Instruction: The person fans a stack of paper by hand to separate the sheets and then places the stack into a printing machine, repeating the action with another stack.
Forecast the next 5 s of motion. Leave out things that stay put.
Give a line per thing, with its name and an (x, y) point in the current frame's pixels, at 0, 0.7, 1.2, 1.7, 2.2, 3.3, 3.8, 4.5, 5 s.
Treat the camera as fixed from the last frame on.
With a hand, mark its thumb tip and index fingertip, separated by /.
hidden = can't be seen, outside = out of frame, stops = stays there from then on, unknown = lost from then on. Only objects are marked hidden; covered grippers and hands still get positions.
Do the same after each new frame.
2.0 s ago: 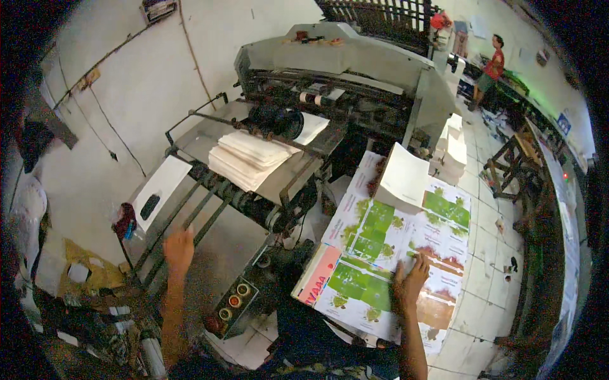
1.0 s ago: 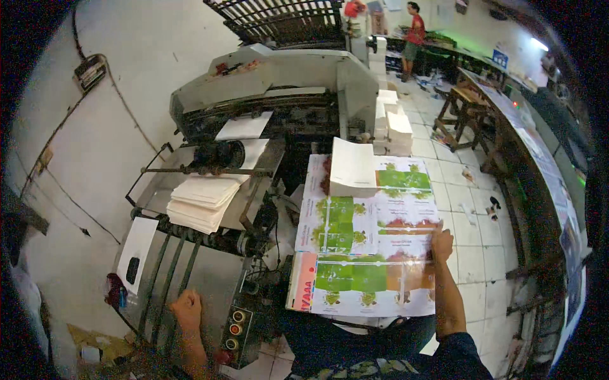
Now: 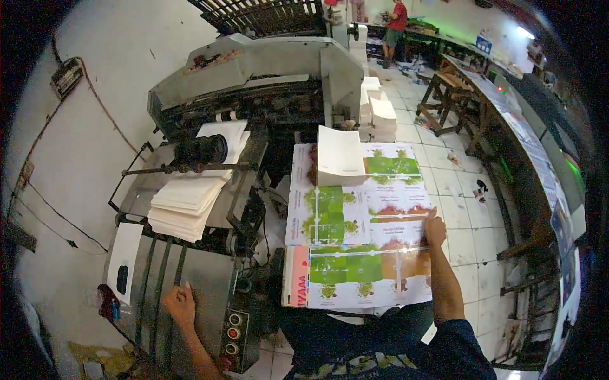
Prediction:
thick stack of cream folded sheets: (185, 205) (185, 205) (185, 205) (185, 205) (185, 205) (185, 205) (185, 205) (185, 205) (171, 236)
left hand: (184, 281)/(184, 295) (174, 281)/(176, 284) (184, 278)/(183, 286) (183, 283)/(181, 290) (181, 283)/(178, 289) (182, 283)/(179, 287) (181, 281)/(180, 287) (181, 281)/(180, 285) (143, 249)/(153, 253)
right hand: (434, 204)/(433, 220) (426, 208)/(431, 219) (427, 208)/(433, 219) (426, 209)/(430, 222) (423, 208)/(429, 219) outside outside outside (448, 341)/(397, 339)

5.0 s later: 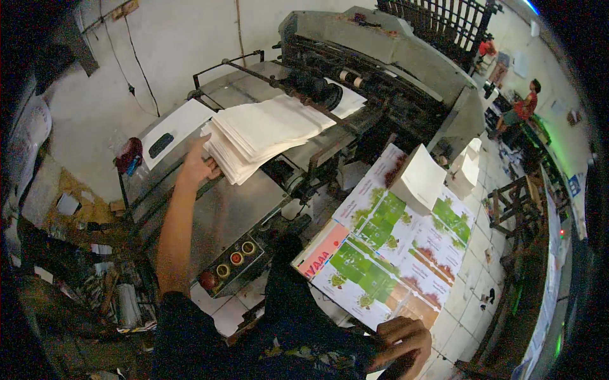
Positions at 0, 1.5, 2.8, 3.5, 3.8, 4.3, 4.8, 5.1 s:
thick stack of cream folded sheets: (257, 136) (268, 121) (221, 189) (220, 190) (210, 195) (218, 185) (223, 190) (326, 289)
thin bunch of cream folded sheets: hidden hidden (291, 116) (293, 113) (258, 146) hidden hidden hidden
left hand: (208, 131)/(213, 141) (271, 117)/(272, 119) (208, 194)/(196, 184) (210, 194)/(198, 184) (206, 194)/(193, 191) (203, 179)/(200, 174) (188, 209)/(193, 196) (321, 295)/(313, 271)
right hand: outside/(385, 359) (279, 119)/(297, 110) (285, 144)/(290, 115) (309, 128)/(312, 122) (247, 165)/(251, 164) (218, 192)/(244, 161) (263, 205)/(280, 176) (346, 306)/(359, 284)

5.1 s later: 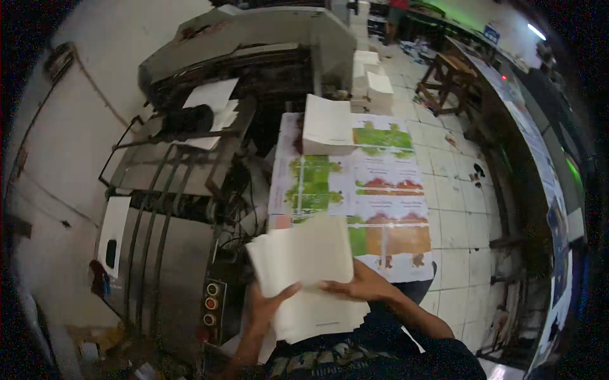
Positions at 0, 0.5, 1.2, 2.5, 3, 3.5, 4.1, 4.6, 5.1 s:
thick stack of cream folded sheets: (306, 277) (339, 223) (340, 221) (350, 227) (338, 243) (330, 222) (333, 217) (328, 223) (331, 218)
left hand: (301, 288)/(283, 271) (313, 240)/(298, 213) (312, 240)/(292, 216) (328, 246)/(332, 195) (334, 265)/(324, 198) (322, 228)/(318, 206) (319, 230)/(296, 211) (303, 245)/(283, 209) (293, 236)/(304, 216)
right hand: (319, 287)/(325, 257) (362, 245)/(368, 209) (363, 236)/(369, 175) (372, 247)/(379, 199) (342, 256)/(339, 211) (338, 229)/(338, 203) (368, 227)/(365, 195) (368, 240)/(377, 195) (349, 208)/(367, 174)

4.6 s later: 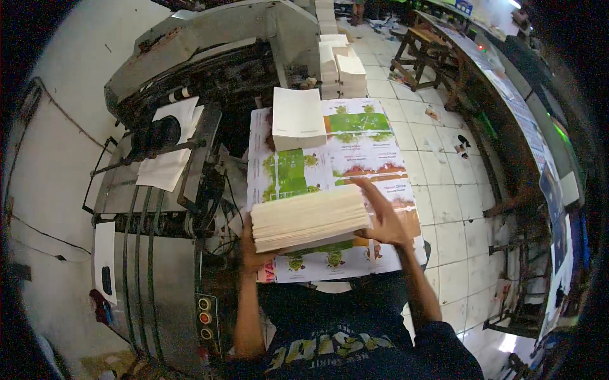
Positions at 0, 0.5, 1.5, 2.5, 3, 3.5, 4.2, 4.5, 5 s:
thick stack of cream folded sheets: (310, 221) (311, 217) (330, 211) (326, 224) (325, 229) (331, 223) (338, 229) (329, 241) (323, 236)
left hand: (288, 246)/(265, 212) (277, 238)/(287, 216) unknown
right hand: (352, 234)/(357, 188) (326, 206)/(340, 170) (245, 235)/(261, 197) (373, 151)/(363, 150) (385, 190)/(369, 187) (389, 191)/(371, 185) (271, 252)/(283, 215) (303, 208)/(314, 183) (344, 266)/(331, 199)

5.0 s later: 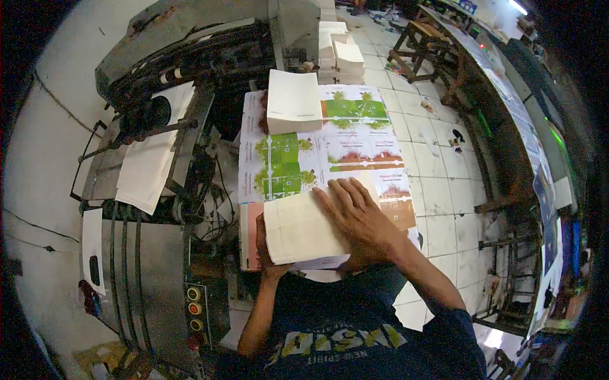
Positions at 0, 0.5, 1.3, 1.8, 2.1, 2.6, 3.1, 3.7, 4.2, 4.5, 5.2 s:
thick stack of cream folded sheets: (314, 224) (316, 218) (323, 212) (321, 216) (316, 216) (326, 217) (307, 220) (313, 209) (325, 217) (325, 209) (333, 201)
left hand: (304, 237)/(279, 210) (303, 268)/(266, 193) (325, 233)/(315, 185) (333, 228)/(315, 199) (314, 227)/(290, 204) (312, 230)/(285, 212) (293, 234)/(272, 204) (293, 232)/(269, 201) (314, 235)/(290, 204) (320, 241)/(301, 209) (329, 226)/(303, 201)
right hand: (337, 256)/(324, 186) (346, 242)/(325, 178) (331, 235)/(331, 186) (335, 231)/(338, 195) (341, 229)/(345, 198) (371, 228)/(364, 195) (331, 236)/(323, 175) (343, 232)/(345, 195) (395, 194)/(374, 169) (381, 182)/(355, 167) (386, 174)/(360, 168)

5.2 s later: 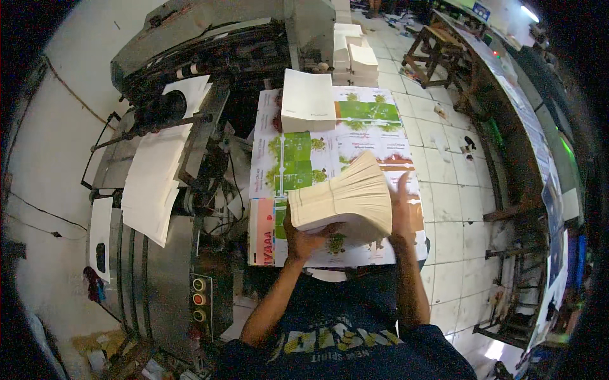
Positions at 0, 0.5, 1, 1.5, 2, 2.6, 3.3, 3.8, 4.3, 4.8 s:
thick stack of cream folded sheets: (343, 199) (351, 199) (348, 202) (338, 203) (316, 205) (326, 260) (329, 227) (335, 226) (337, 222) (327, 227)
left hand: (338, 225)/(313, 198) (336, 226)/(311, 201) (338, 232)/(321, 207) (328, 228)/(306, 206) (289, 215)/(290, 206) (276, 254)/(284, 251) (266, 214)/(281, 212) (277, 209)/(288, 202) (293, 225)/(290, 202) (296, 238)/(284, 200)
right hand: (396, 175)/(371, 169) (296, 247)/(296, 182) (420, 166)/(400, 151) (379, 193)/(365, 180) (328, 269)/(347, 229) (355, 277)/(353, 266) (364, 235)/(368, 215) (372, 231)/(375, 211) (333, 271)/(325, 225) (344, 258)/(331, 190)

